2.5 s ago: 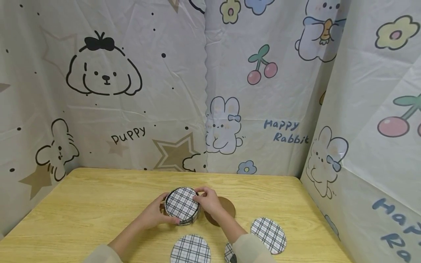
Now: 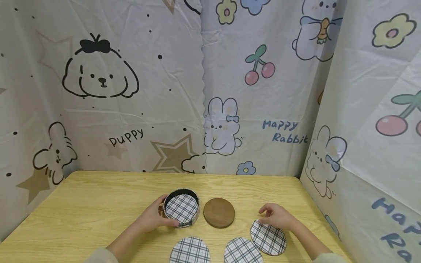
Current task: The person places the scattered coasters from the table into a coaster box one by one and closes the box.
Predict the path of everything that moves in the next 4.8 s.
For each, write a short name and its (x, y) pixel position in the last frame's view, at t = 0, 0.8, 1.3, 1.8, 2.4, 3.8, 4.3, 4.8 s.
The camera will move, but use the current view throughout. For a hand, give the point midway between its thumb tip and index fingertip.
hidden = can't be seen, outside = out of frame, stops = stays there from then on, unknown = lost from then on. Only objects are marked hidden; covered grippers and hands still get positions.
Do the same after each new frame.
round plaid coaster: (268, 238) (267, 238) (270, 237) (270, 236) (265, 220) (232, 211) (218, 208) (209, 205)
right hand: (257, 214) (264, 223) (268, 223) (267, 217) (266, 202) (238, 192) (225, 190) (218, 188)

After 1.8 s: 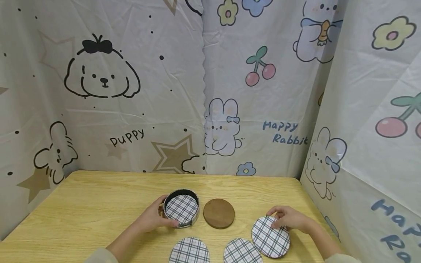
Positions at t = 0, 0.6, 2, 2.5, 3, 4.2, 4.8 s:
round plaid coaster: (270, 237) (265, 220) (233, 210) (219, 207) (211, 205) (189, 205) (181, 204)
right hand: (267, 218) (266, 203) (238, 193) (225, 191) (218, 189) (200, 190) (193, 190)

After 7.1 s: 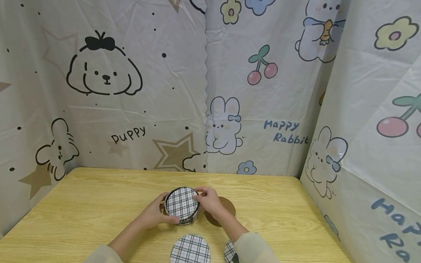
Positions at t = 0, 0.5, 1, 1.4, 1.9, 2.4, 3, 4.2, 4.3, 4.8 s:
round plaid coaster: (230, 254) (230, 254) (230, 254) (230, 254) (230, 254) (230, 254) (249, 248) (251, 244) stops
right hand: (194, 191) (194, 193) (193, 197) (196, 196) (212, 202) (224, 217) (235, 236) (241, 234) (240, 233) (243, 229)

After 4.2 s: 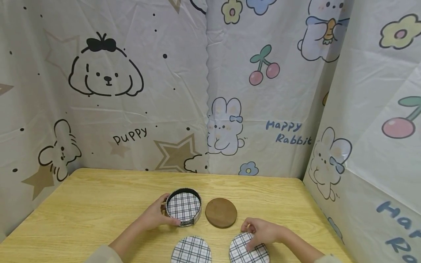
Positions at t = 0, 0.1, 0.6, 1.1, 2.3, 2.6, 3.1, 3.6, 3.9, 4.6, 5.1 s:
round plaid coaster: (249, 251) (250, 250) (250, 250) (243, 243) (221, 219) (217, 215) (209, 208) (200, 203) (194, 201) (185, 202) (182, 202)
right hand: (243, 236) (242, 235) (244, 231) (240, 221) (225, 201) (222, 198) (216, 192) (208, 189) (203, 188) (194, 187) (191, 188)

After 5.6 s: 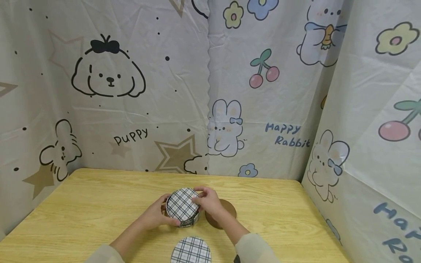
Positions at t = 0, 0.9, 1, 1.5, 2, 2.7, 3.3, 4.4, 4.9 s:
round plaid coaster: (191, 252) (191, 252) (191, 252) (191, 252) (191, 252) (191, 252) (190, 253) (198, 252) (202, 252)
right hand: (193, 192) (193, 195) (193, 196) (193, 200) (195, 202) (194, 228) (186, 242) (198, 240) (202, 237)

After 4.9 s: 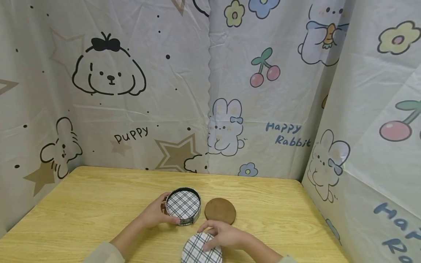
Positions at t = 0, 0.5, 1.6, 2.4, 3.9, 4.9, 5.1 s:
round plaid coaster: (201, 251) (209, 243) (208, 220) (203, 208) (182, 201) stops
right hand: (201, 236) (210, 223) (213, 203) (210, 194) (194, 190) (195, 192) (195, 193)

